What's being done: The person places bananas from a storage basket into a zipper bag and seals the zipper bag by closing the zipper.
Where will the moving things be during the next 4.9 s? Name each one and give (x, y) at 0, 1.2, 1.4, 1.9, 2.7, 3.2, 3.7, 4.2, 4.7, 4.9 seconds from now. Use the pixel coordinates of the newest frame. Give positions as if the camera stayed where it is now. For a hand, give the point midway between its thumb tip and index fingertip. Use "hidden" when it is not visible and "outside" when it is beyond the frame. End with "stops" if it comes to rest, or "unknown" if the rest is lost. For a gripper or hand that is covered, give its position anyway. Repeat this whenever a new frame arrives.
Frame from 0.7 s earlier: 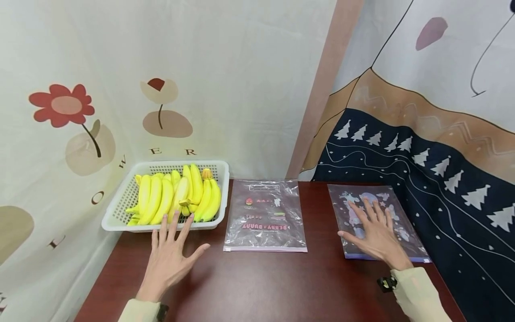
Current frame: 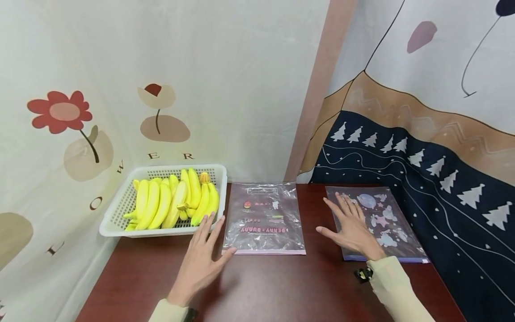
clear zipper bag with pink zipper and lettering: (264, 218) (264, 218) (264, 219) (264, 219) (270, 224) (274, 226) (274, 228) (274, 229) (278, 231) (280, 233)
left hand: (222, 234) (244, 240) (243, 240) (239, 241) (239, 240) (239, 239) (242, 241) (244, 241) stops
right hand: (316, 214) (285, 221) (281, 223) (277, 229) (281, 238) (282, 242) (280, 232) (280, 235) (282, 238) (283, 240)

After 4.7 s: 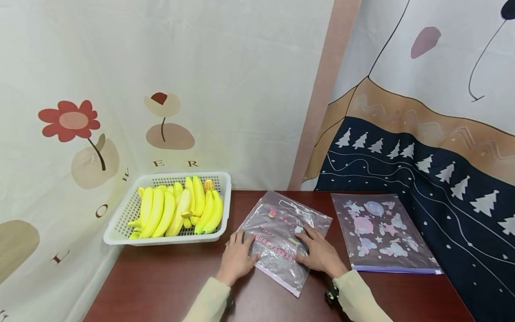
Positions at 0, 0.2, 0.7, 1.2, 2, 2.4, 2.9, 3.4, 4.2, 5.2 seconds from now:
left hand: (249, 247) (249, 245) (251, 240) (253, 237) (244, 246) (243, 258) (249, 260) (250, 258) (250, 249) (228, 224)
right hand: (288, 246) (289, 248) (290, 254) (288, 258) (273, 256) (261, 263) (256, 266) (263, 264) (264, 245) (288, 223)

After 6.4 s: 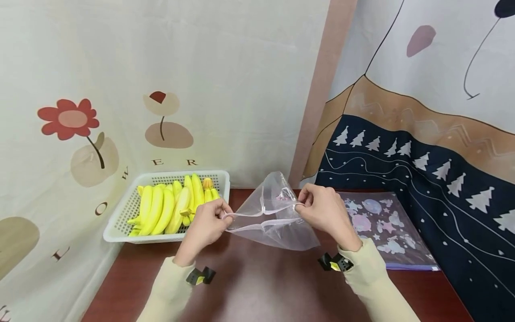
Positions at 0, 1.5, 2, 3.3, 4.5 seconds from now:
clear zipper bag with pink zipper and lettering: (272, 217) (272, 231) (275, 231) (284, 228) (287, 228)
left hand: (224, 218) (229, 212) (241, 210) (173, 197) (148, 202)
right hand: (294, 207) (286, 210) (279, 204) (287, 199) (289, 198)

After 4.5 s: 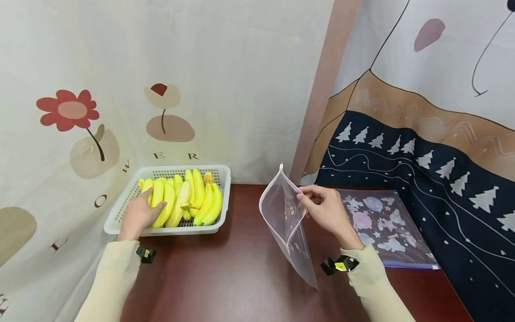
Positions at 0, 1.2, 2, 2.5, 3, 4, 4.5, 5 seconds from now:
clear zipper bag with pink zipper and lettering: (287, 224) (289, 225) (289, 225) (289, 224) (288, 226) (288, 233) (290, 237) (293, 228)
yellow banana bunch: (159, 201) (174, 193) (207, 190) (221, 190) (231, 184) (257, 174) (267, 192) (272, 205)
left hand: (149, 196) (167, 187) (200, 188) (218, 192) (226, 184) (241, 170) (250, 186) (255, 199)

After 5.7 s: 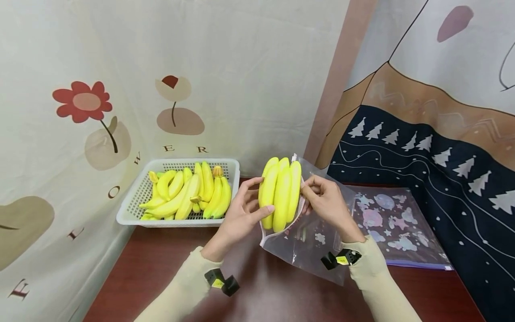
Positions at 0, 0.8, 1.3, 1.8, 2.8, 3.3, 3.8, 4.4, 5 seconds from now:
clear zipper bag with pink zipper and lettering: (307, 227) (302, 218) (302, 221) (304, 219) (292, 221) (290, 219) (284, 215) (280, 209) (283, 197)
yellow banana bunch: (280, 194) (280, 202) (280, 204) (279, 200) (285, 222) (293, 229) (288, 231) (278, 223) (282, 209)
left hand: (263, 194) (267, 211) (265, 212) (268, 210) (274, 214) (260, 205) (254, 201) (262, 184) (251, 179)
right hand: (293, 190) (296, 184) (296, 184) (291, 188) (285, 188) (292, 187) (292, 188) (292, 201) (306, 189)

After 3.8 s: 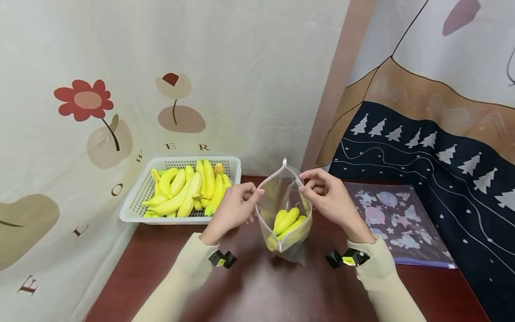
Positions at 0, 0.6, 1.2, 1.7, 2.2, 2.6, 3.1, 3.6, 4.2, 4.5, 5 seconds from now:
clear zipper bag with pink zipper and lettering: (285, 213) (281, 208) (283, 195) (283, 208) (281, 209) (283, 211) stops
yellow banana bunch: (288, 229) (279, 221) (283, 208) (281, 222) (279, 223) (281, 226) (284, 230) stops
left hand: (255, 199) (262, 182) (251, 177) (258, 190) (259, 193) (250, 192) (221, 182) (219, 195) (217, 200) (217, 196) (213, 186)
right hand: (293, 186) (293, 200) (307, 187) (299, 191) stops

